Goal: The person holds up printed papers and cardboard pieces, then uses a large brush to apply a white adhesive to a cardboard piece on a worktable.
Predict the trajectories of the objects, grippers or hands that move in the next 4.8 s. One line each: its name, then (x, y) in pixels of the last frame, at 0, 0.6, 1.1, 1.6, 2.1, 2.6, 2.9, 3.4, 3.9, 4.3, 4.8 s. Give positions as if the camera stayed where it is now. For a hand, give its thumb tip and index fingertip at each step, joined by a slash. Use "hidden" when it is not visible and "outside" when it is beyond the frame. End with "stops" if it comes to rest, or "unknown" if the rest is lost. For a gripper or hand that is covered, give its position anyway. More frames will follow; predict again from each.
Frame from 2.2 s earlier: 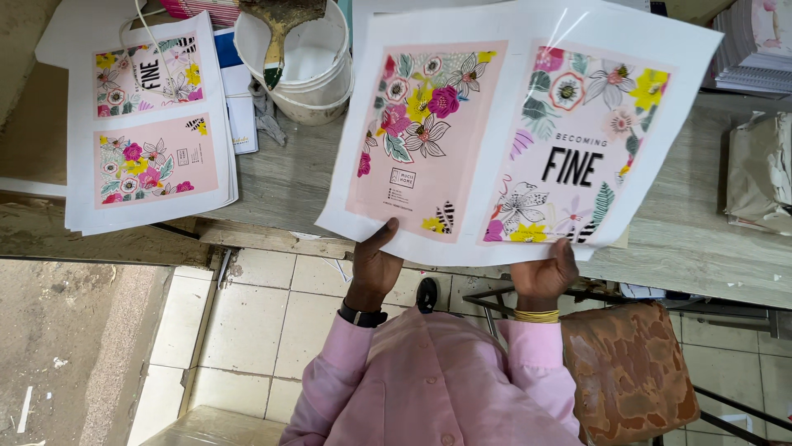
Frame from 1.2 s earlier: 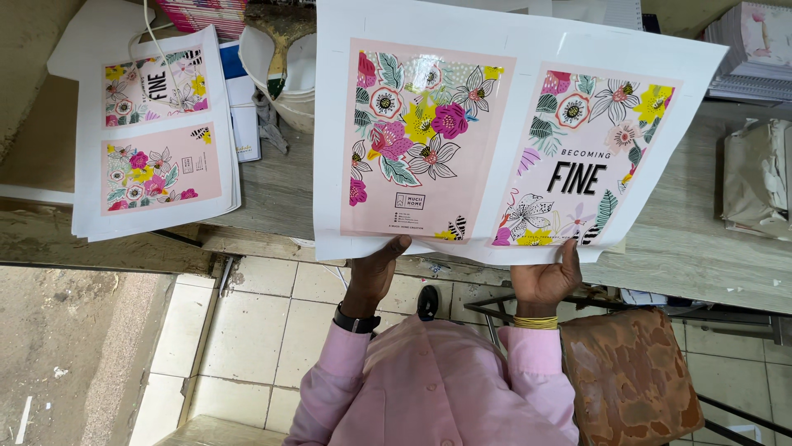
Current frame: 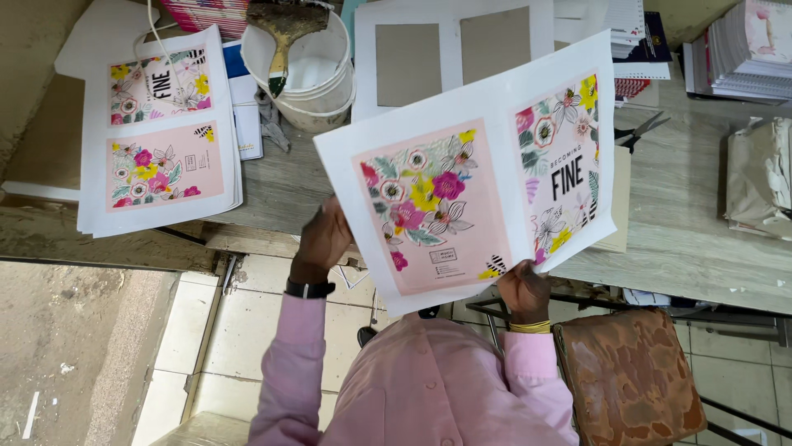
floral cover sheet backed with grey boards: (485, 183) (471, 180) (476, 179) (471, 174) (470, 173) (468, 171) (467, 171) (467, 174) (466, 170) (472, 172) (452, 169)
left hand: (328, 199)/(362, 189) (387, 184)/(380, 179) (398, 197)/(377, 197) (391, 196)/(369, 197) (390, 190)/(366, 188) (389, 194)/(369, 194) (387, 191)/(370, 191) (384, 195)/(366, 194) (426, 168)/(416, 172) (430, 164)/(406, 174) (404, 144)/(400, 143)
right hand: (528, 263)/(529, 232) (510, 266)/(528, 228) (513, 262)/(524, 227) (508, 261)/(536, 219) (510, 259)/(539, 218) (505, 260)/(537, 218) (503, 259)/(537, 216) (506, 260)/(538, 219) (480, 268)/(500, 233) (481, 270)/(505, 236) (497, 253)/(505, 231)

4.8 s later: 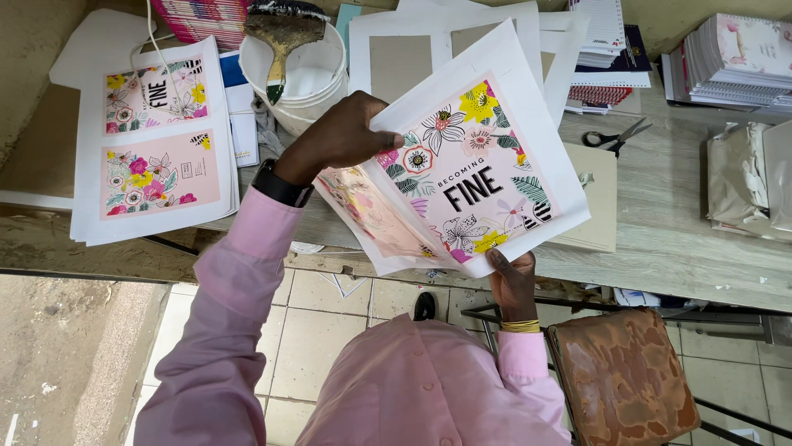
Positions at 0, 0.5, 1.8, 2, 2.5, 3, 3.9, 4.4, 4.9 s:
floral cover sheet backed with grey boards: (445, 173) (447, 175) (466, 182) (466, 182) (467, 180) (469, 183) (483, 186) (664, 73) (491, 72)
left hand: (398, 150)/(394, 149) (409, 147)/(399, 147) (435, 160)/(441, 146) (436, 160)/(443, 145) (437, 157)/(446, 141) (445, 156)/(449, 135) (410, 145)/(403, 108) (371, 262)/(374, 259) (385, 280)/(387, 275)
right hand: (491, 256)/(497, 233) (491, 264)/(502, 230) (503, 257)/(510, 239) (504, 258)/(512, 240) (508, 255)/(514, 237) (508, 252)/(516, 235) (535, 246)/(546, 228) (654, 162)/(693, 165) (473, 100)/(464, 77)

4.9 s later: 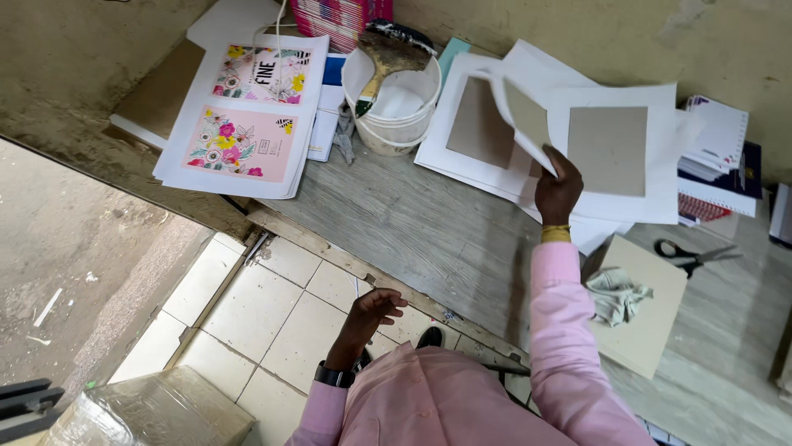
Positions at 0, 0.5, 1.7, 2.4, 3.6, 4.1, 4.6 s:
floral cover sheet backed with grey boards: (575, 142) (611, 117) (777, 210) (738, 101) (548, 141) (548, 141) hidden
floral cover sheet backed with grey boards: (485, 126) (485, 126) (554, 131) (399, 119) (467, 256) (454, 265) (501, 230)
left hand: (398, 307)/(402, 302) (460, 279)/(467, 275) (494, 174)/(495, 192) (354, 199)/(352, 178) (431, 379)/(424, 384) (409, 315)/(405, 301) (418, 277)/(412, 246)
right hand: (547, 166)/(545, 141) (614, 155)/(625, 179) (765, 293)/(790, 288) (686, 159)/(685, 139) (537, 324)/(525, 305) (510, 336)/(511, 329) (542, 338)/(566, 313)

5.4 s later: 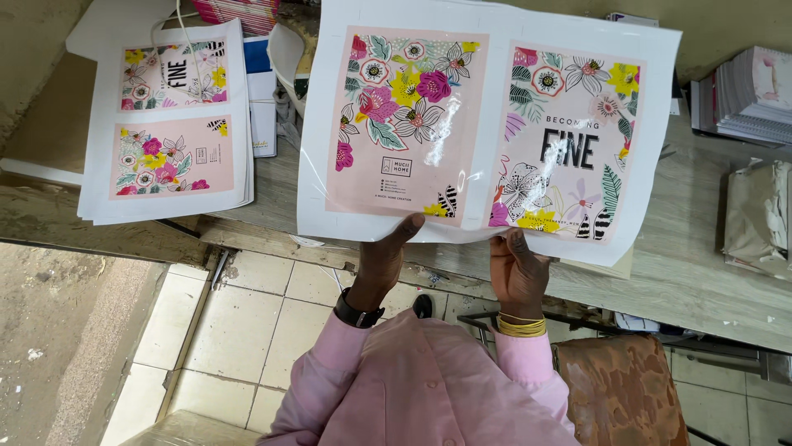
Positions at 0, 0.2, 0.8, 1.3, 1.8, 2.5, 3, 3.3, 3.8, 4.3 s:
floral cover sheet backed with grey boards: (488, 130) (485, 128) (465, 126) (474, 131) (471, 136) (474, 132) (484, 130) (494, 131) (502, 133) (489, 135)
left hand: (427, 221)/(398, 180) (425, 220)/(395, 179) (406, 225)/(372, 183) (408, 230)/(376, 190) (409, 232)/(376, 190) (414, 234)/(379, 190) (413, 236)/(385, 201) (399, 222)/(363, 186) (336, 218)/(339, 191) (368, 223)/(340, 191)
right hand: (520, 235)/(542, 211) (516, 232)/(539, 208) (503, 229)/(530, 198) (505, 236)/(532, 207) (505, 236)/(534, 206) (492, 239)/(519, 214) (495, 236)/(523, 204) (505, 233)/(531, 200) (522, 233)/(544, 205) (516, 237)/(538, 208)

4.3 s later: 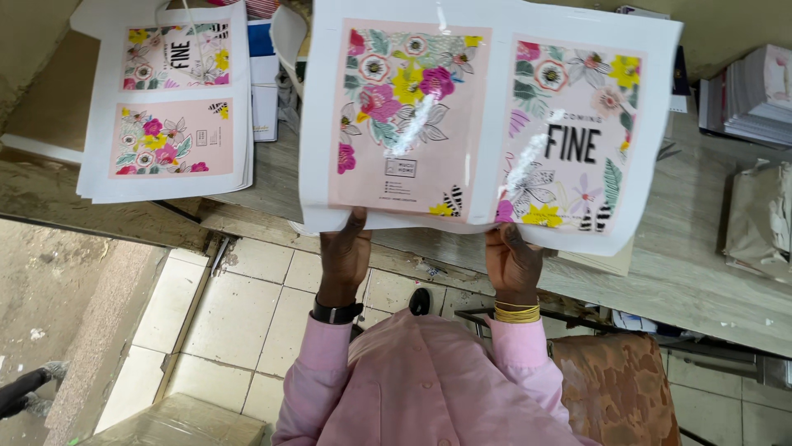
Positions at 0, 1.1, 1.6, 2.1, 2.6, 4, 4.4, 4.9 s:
floral cover sheet backed with grey boards: (488, 126) (408, 130) (421, 131) (427, 136) (443, 143) (445, 141) (462, 139) (488, 127)
left hand: (363, 211)/(336, 178) (285, 230)/(266, 205) (293, 229)/(274, 201) (387, 231)/(362, 195) (407, 242)/(387, 205) (412, 244)/(382, 197) (402, 234)/(375, 194) (382, 224)/(356, 192)
right hand: (511, 231)/(535, 203) (506, 224)/(519, 202) (518, 229)/(532, 198) (517, 231)/(533, 199) (472, 247)/(491, 215) (461, 244)/(483, 212) (467, 242)/(487, 208) (483, 237)/(500, 203)

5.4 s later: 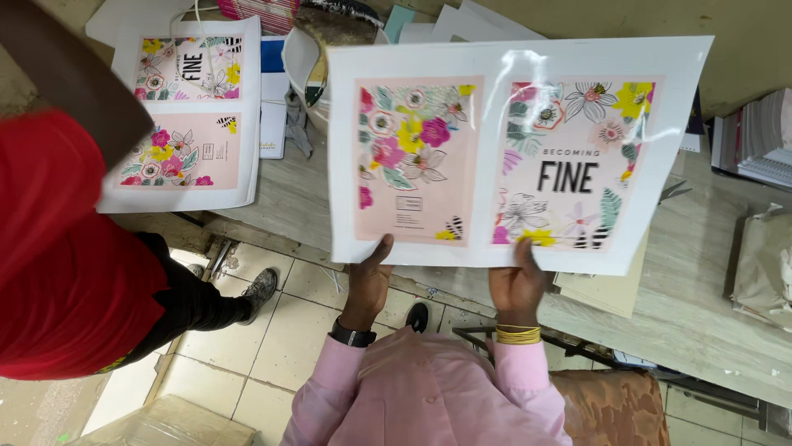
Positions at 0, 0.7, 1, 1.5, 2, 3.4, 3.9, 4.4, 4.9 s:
floral cover sheet backed with grey boards: (497, 159) (668, 60) (511, 89) stops
large wooden-handled glue brush: (324, 40) (324, 40) (324, 40) (324, 40) (319, 33) (612, 360) (713, 339) (698, 312) (709, 324)
crumpled pale rag: (592, 251) (592, 251) (592, 251) (592, 251) (592, 251) (592, 251) (572, 248) (507, 209) (507, 209)
left hand: (392, 240)/(376, 216) (423, 274)/(395, 236) (424, 276)/(396, 237) (384, 195)/(385, 190) (310, 70)/(296, 73) (543, 302)/(573, 295) (541, 265)/(565, 244) (572, 286)/(547, 281) (576, 248)/(571, 225)
right hand: (530, 246)/(533, 222) (629, 128)/(641, 106) (466, 177)/(463, 152) (458, 261)/(446, 258) (453, 295)/(445, 289) (620, 371)/(621, 355) (760, 378)/(775, 365) (747, 344)/(756, 330) (758, 360)/(763, 345)

